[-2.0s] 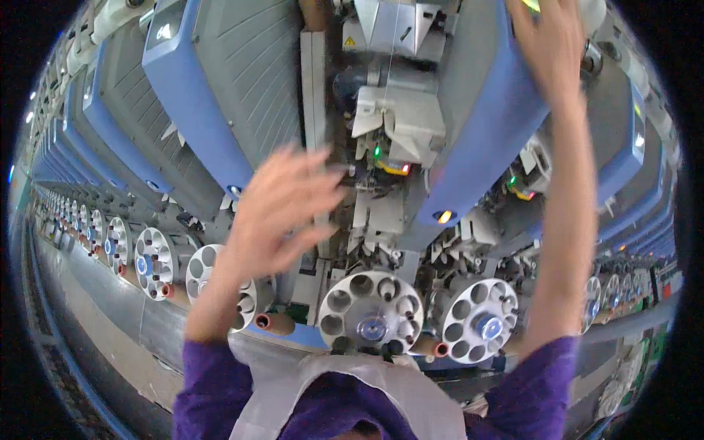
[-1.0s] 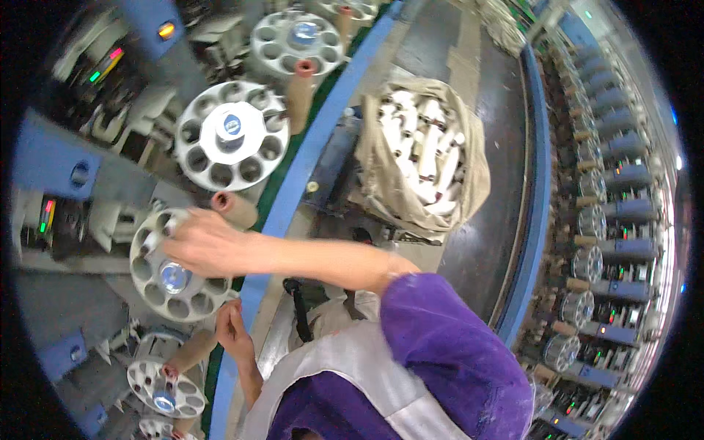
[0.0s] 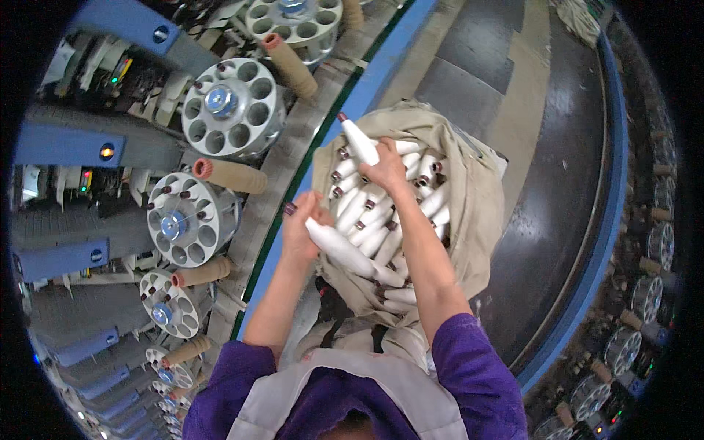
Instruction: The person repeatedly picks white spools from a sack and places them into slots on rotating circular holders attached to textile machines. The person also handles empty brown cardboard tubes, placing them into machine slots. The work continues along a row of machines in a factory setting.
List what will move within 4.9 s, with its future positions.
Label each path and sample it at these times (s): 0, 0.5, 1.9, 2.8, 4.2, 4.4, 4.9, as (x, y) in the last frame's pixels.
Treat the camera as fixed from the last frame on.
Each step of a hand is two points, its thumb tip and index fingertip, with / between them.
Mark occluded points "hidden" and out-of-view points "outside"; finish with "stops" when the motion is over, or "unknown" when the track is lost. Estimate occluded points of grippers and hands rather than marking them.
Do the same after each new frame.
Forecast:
white yarn spool: (359, 141) (287, 261) (167, 301) stops
bunch of white yarn spools: (339, 247) (253, 303) (188, 372) (179, 367) (194, 342) (191, 343) (191, 332)
left hand: (308, 196)/(317, 198) (205, 280)/(220, 270) (179, 385)/(176, 385) (170, 389)/(172, 381) (183, 360)/(188, 356) (181, 352)/(185, 353) (149, 338)/(150, 335)
right hand: (361, 165)/(375, 147) (291, 291)/(291, 267) (185, 344)/(178, 336) (184, 357)/(177, 351) (199, 327)/(197, 326) (191, 330)/(190, 331) (129, 327)/(129, 329)

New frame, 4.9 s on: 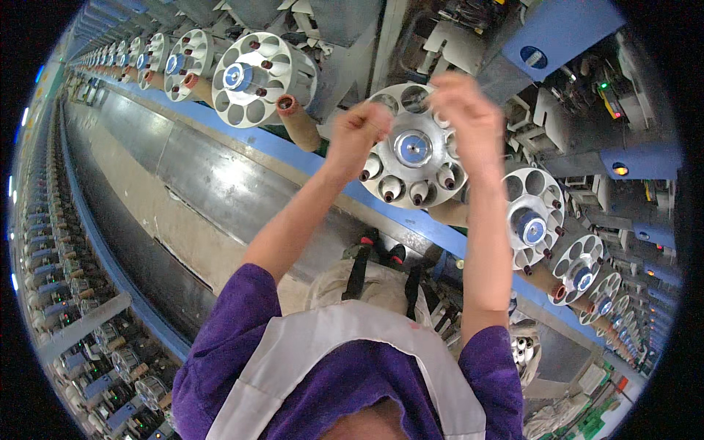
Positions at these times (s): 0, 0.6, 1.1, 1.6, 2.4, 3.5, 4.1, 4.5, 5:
brown cardboard cone: (544, 283) (544, 283) (548, 280) (559, 289) (551, 118) (627, 130) hidden hidden hidden
left hand: (393, 124)/(396, 126) (414, 126)/(413, 126) (493, 288)/(488, 283) (506, 249)/(513, 259) (579, 105)/(573, 105) (637, 132)/(625, 89) unknown
right hand: (437, 95)/(432, 92) (458, 175)/(461, 163) (547, 290)/(559, 288) (557, 302)/(567, 300) (548, 119)/(542, 110) unknown

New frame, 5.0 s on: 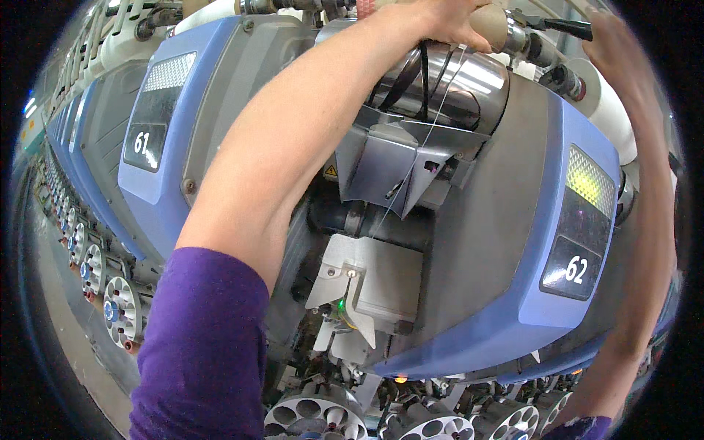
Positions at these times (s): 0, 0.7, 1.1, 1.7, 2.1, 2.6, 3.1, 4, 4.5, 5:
left hand: (467, 54)/(464, 9) (480, 63)/(475, 13) (208, 392)/(212, 380) outside outside outside outside outside outside outside
right hand: (584, 35)/(589, 35) (573, 37)/(573, 31) (406, 371)/(418, 373) (365, 415)/(371, 414) outside unknown

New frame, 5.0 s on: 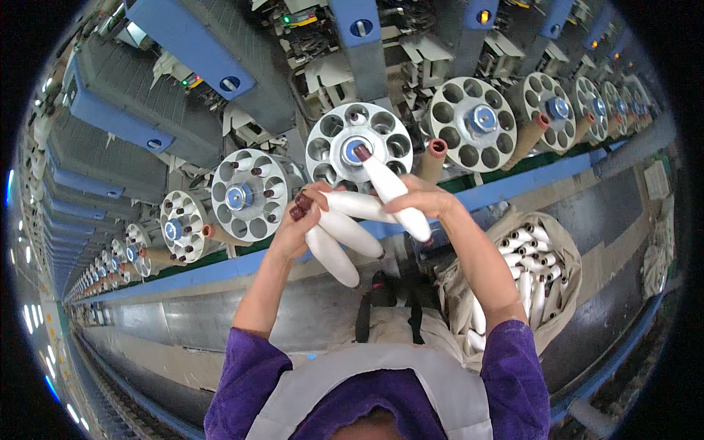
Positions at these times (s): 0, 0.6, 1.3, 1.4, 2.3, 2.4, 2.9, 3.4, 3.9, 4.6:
white yarn spool: (394, 194) (347, 152) (362, 150) (367, 153) (383, 127) stops
bunch of white yarn spools: (341, 231) (371, 195) (376, 173) (383, 174) (374, 192) (368, 197) (382, 197) (367, 213) (351, 197) (374, 186)
left hand: (315, 205)/(321, 208) (344, 177)/(340, 151) (374, 163)/(373, 161) (377, 162)/(378, 158) (357, 168)/(354, 164) (349, 169)/(345, 162) (368, 193)/(362, 188) (337, 199)/(338, 201) (301, 180)/(309, 176) (312, 158)/(318, 153)
right hand: (384, 210)/(379, 194) (372, 136)/(371, 132) (363, 140)/(360, 136) (372, 134)/(370, 136) (403, 134)/(401, 142) (399, 137)/(396, 144) (408, 129)/(402, 132) (374, 178)/(374, 177) (363, 197)/(360, 192) (352, 96)/(350, 103)

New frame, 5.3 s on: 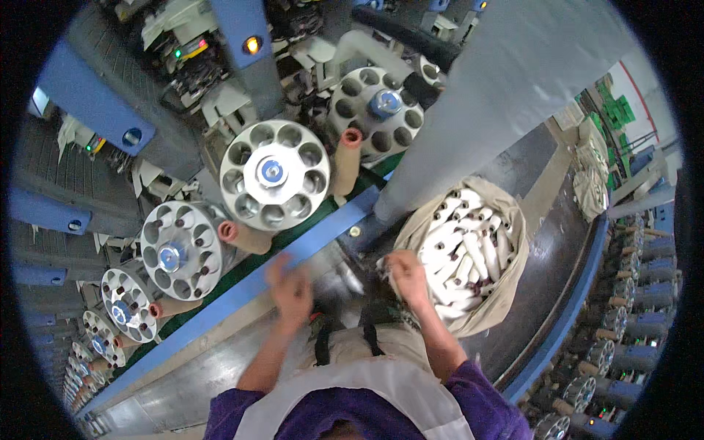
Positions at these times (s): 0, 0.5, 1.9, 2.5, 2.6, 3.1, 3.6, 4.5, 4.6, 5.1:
brown cardboard cone: (347, 162) (347, 162) (273, 197) (210, 284) (194, 280) (138, 215) (135, 194) (88, 177) (85, 166) (73, 148)
left hand: (303, 276)/(303, 271) (418, 272)/(422, 262) (288, 227)/(287, 218) (181, 270)/(201, 249) (174, 269)/(189, 248) (133, 212)/(136, 206) (145, 207)/(134, 175) (69, 155)/(92, 133) (82, 140)/(83, 125) (67, 156)/(73, 125)
right hand: (394, 257)/(392, 251) (425, 189)/(414, 180) (264, 225)/(258, 215) (158, 197)/(160, 198) (166, 172)/(166, 175) (150, 162)/(156, 157) (150, 154)/(152, 161) (39, 145)/(39, 136) (31, 164)/(30, 155) (58, 110)/(58, 99)

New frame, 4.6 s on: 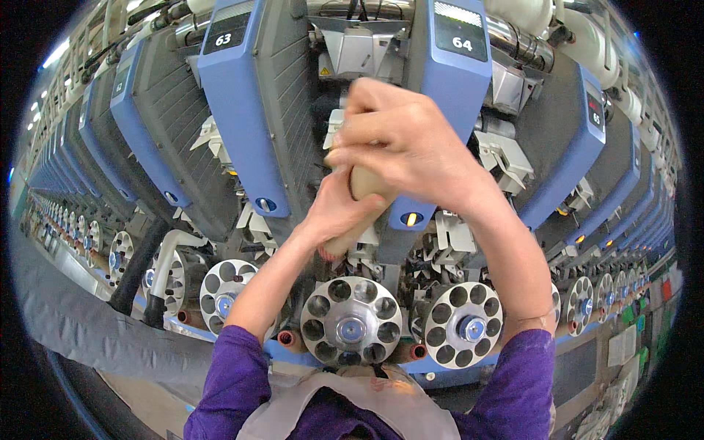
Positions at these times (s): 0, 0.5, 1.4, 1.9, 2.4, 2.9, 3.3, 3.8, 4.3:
brown cardboard cone: (357, 209) (370, 185) outside outside hidden hidden hidden hidden hidden
left hand: (388, 192)/(375, 162) (371, 192)/(364, 148) outside outside unknown
right hand: (345, 150)/(351, 138) (389, 128)/(392, 113) outside outside (409, 52)/(422, 46) (388, 211)/(394, 210) (437, 398)/(440, 397) (501, 429)/(496, 431) (499, 437)/(505, 434)

